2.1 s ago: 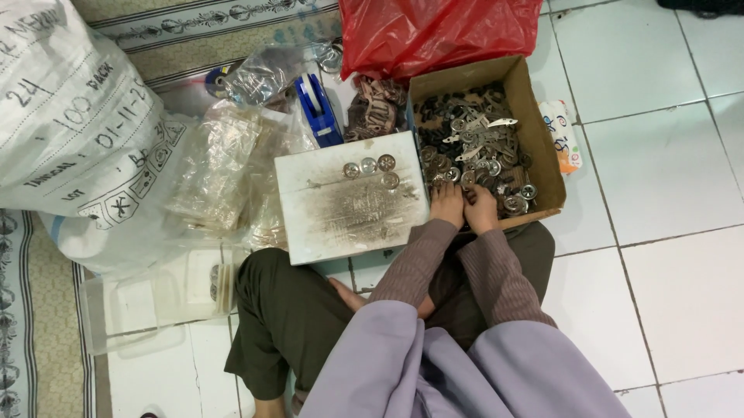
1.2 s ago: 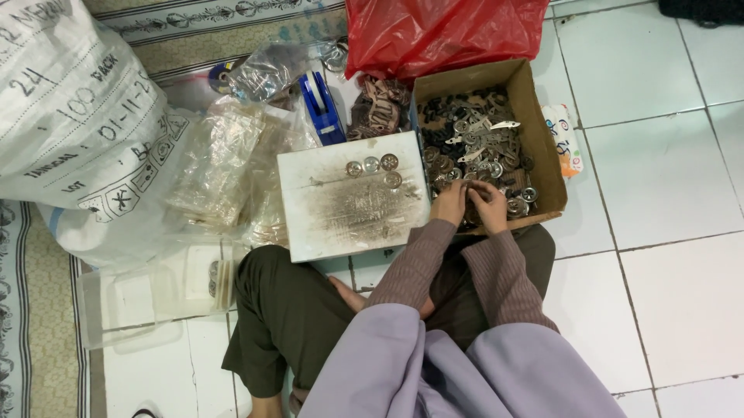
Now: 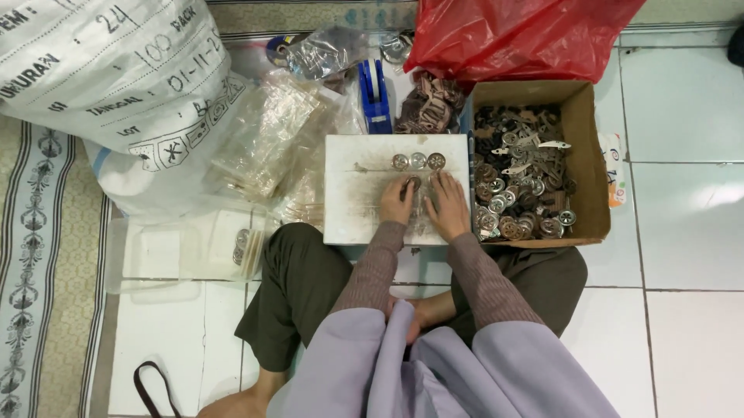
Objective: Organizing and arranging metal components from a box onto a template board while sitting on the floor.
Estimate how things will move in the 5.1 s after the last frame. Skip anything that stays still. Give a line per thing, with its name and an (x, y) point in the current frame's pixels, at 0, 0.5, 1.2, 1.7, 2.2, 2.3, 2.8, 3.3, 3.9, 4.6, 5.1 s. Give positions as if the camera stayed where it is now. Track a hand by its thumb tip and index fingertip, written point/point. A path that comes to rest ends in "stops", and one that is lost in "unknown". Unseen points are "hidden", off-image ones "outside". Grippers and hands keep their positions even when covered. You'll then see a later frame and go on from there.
left hand: (412, 182)/(408, 176) (421, 191)/(410, 175) (421, 194)/(420, 181) (421, 195)/(422, 180) (431, 182)/(429, 170) (462, 178)/(463, 167) (495, 198)/(500, 190) (498, 198)/(501, 192) (508, 193)/(506, 179) (522, 206)/(521, 183) (510, 201)/(514, 181)
right hand: (426, 195)/(431, 175) (425, 197)/(432, 176) (426, 198)/(432, 179) (426, 198)/(431, 179) (500, 192)/(504, 177) (518, 191)/(523, 180) (504, 205)/(509, 189) (508, 197)/(510, 191) (521, 193)/(520, 189) (527, 193)/(526, 184) (540, 194)/(531, 193)

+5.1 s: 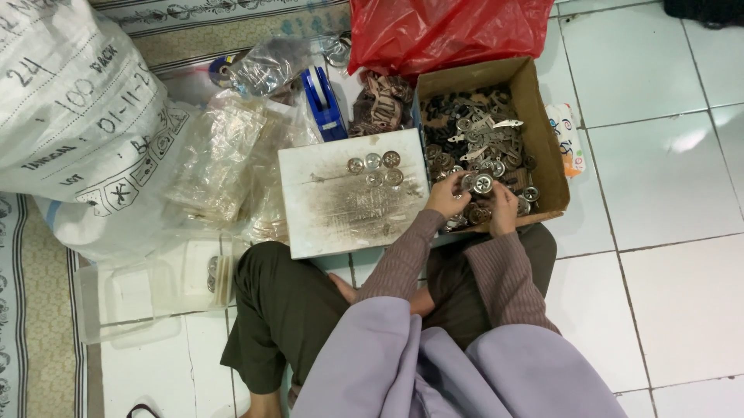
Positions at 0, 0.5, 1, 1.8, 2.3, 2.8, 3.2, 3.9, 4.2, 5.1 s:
round silver metal disc: (481, 183) (463, 176) (418, 184) (366, 185) (365, 184) (362, 183) hidden hidden hidden (360, 177)
left hand: (468, 193)/(469, 173) (450, 175)/(452, 167) (413, 189)/(405, 172) (354, 186)/(349, 186) (369, 195)/(356, 180) (368, 192)/(357, 180) (370, 191)/(364, 170) (369, 191)/(364, 171) (368, 191)/(363, 170) (468, 186)/(474, 160)
right hand: (497, 181)/(489, 182) (471, 185)/(469, 180) (428, 186)/(426, 187) (372, 185)/(376, 185) (374, 182)/(376, 177) (377, 188)/(379, 177) (375, 189)/(377, 170) (374, 189)/(377, 167) (376, 189)/(377, 167) (467, 187)/(476, 169)

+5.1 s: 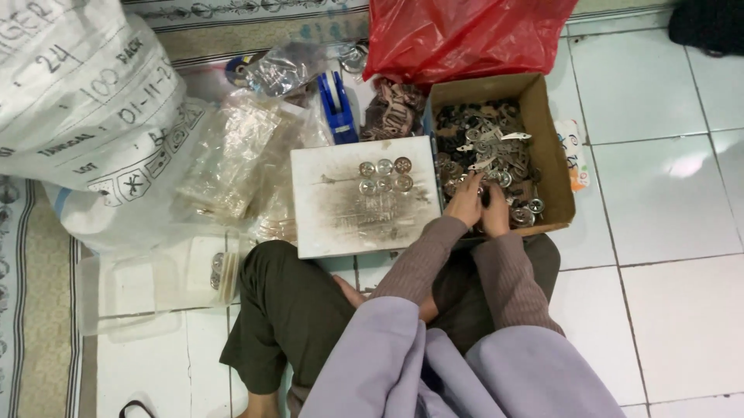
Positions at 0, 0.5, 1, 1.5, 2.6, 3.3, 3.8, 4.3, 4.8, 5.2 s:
round silver metal disc: hidden hidden hidden (479, 185) (427, 199) (408, 204) (408, 202) stops
left hand: (476, 197)/(482, 172) (464, 198)/(464, 186) (466, 195)/(467, 192) (475, 189)/(472, 185) (413, 199)/(410, 189) (398, 211)/(393, 190) (396, 210)/(394, 189) (395, 211)/(394, 190) (417, 197)/(403, 173) (468, 209)/(474, 187)
right hand: (475, 198)/(484, 181) (475, 206)/(479, 187) (474, 200)/(476, 188) (483, 190)/(485, 183) (436, 196)/(436, 192) (409, 205)/(410, 200) (404, 209)/(405, 191) (403, 207)/(404, 188) (450, 189)/(452, 175) (476, 198)/(482, 185)

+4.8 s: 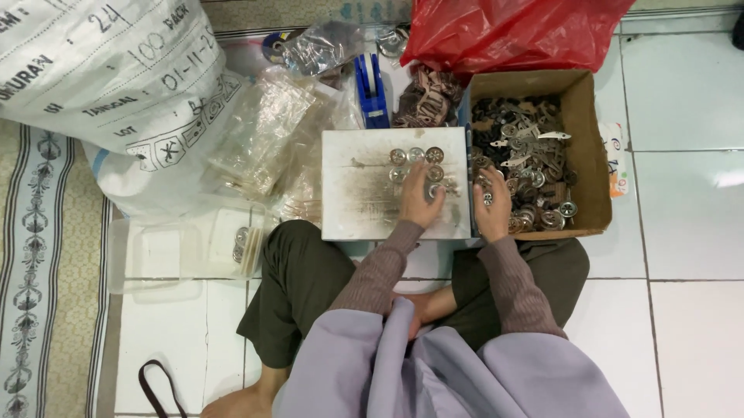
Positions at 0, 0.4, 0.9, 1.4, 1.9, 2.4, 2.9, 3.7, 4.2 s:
round silver metal disc: hidden hidden hidden (506, 188) (458, 188) (412, 193) (413, 194) (413, 192) (414, 188)
left hand: (442, 189)/(431, 163) (491, 206)/(499, 183) (491, 198)/(493, 191) (501, 195)/(505, 185) (448, 192)/(453, 188) (408, 202)/(408, 195) stops
right hand: (478, 183)/(481, 168) (501, 194)/(508, 182) (498, 197)/(503, 185) (511, 194)/(510, 187) (465, 189)/(459, 187) (420, 195)/(414, 195) (423, 198)/(414, 193) (428, 195)/(430, 179) (427, 194)/(428, 181)

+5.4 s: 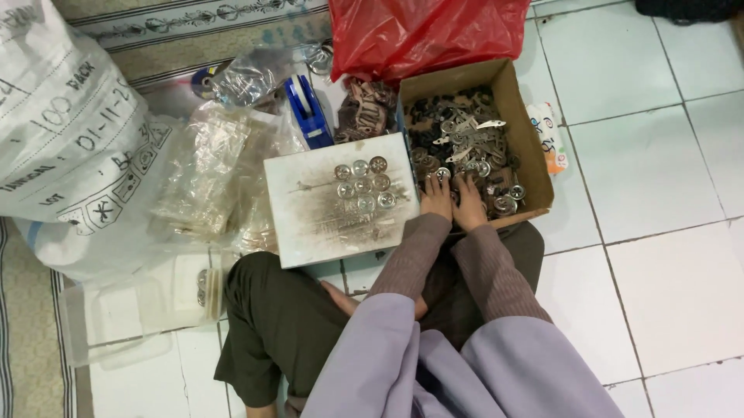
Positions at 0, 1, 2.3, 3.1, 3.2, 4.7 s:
round silver metal disc: hidden (458, 181) (349, 210) stops
left hand: (446, 198)/(445, 175) (452, 186)/(450, 175) (352, 219)/(349, 213) (347, 215)/(345, 196) (350, 216)/(347, 197) (432, 182)/(423, 158)
right hand: (451, 197)/(458, 176) (458, 185)/(461, 176) (362, 214)/(363, 192) (367, 213)/(363, 193) (368, 212)/(363, 193) (459, 182)/(462, 166)

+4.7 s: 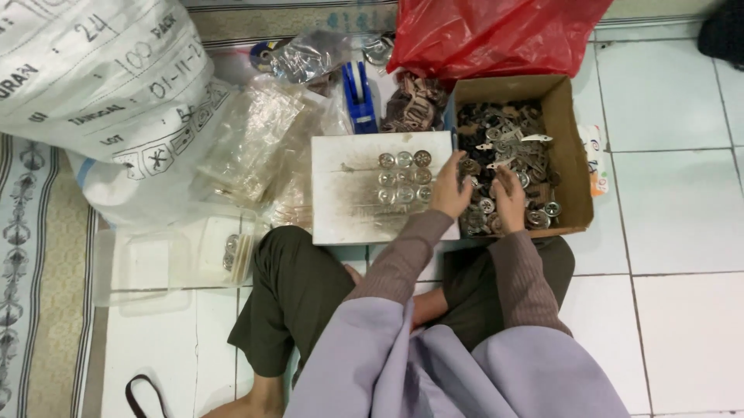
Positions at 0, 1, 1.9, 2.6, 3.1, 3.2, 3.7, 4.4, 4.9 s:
round silver metal disc: hidden hidden (494, 184) (380, 184) (378, 187) stops
left hand: (468, 175)/(463, 150) (476, 198)/(481, 183) (487, 186)/(486, 183) (373, 187)/(370, 187) (392, 198)/(378, 178) (391, 198)/(380, 179) (351, 190)/(334, 172) (270, 181)/(255, 168) (263, 183)/(255, 181)
right hand: (494, 179)/(499, 164) (483, 199)/(488, 191) (496, 185)/(504, 181) (393, 191)/(395, 177) (398, 193)/(408, 169) (396, 194)/(408, 171) (375, 198)/(381, 182) (272, 187)/(263, 174) (273, 192)/(263, 180)

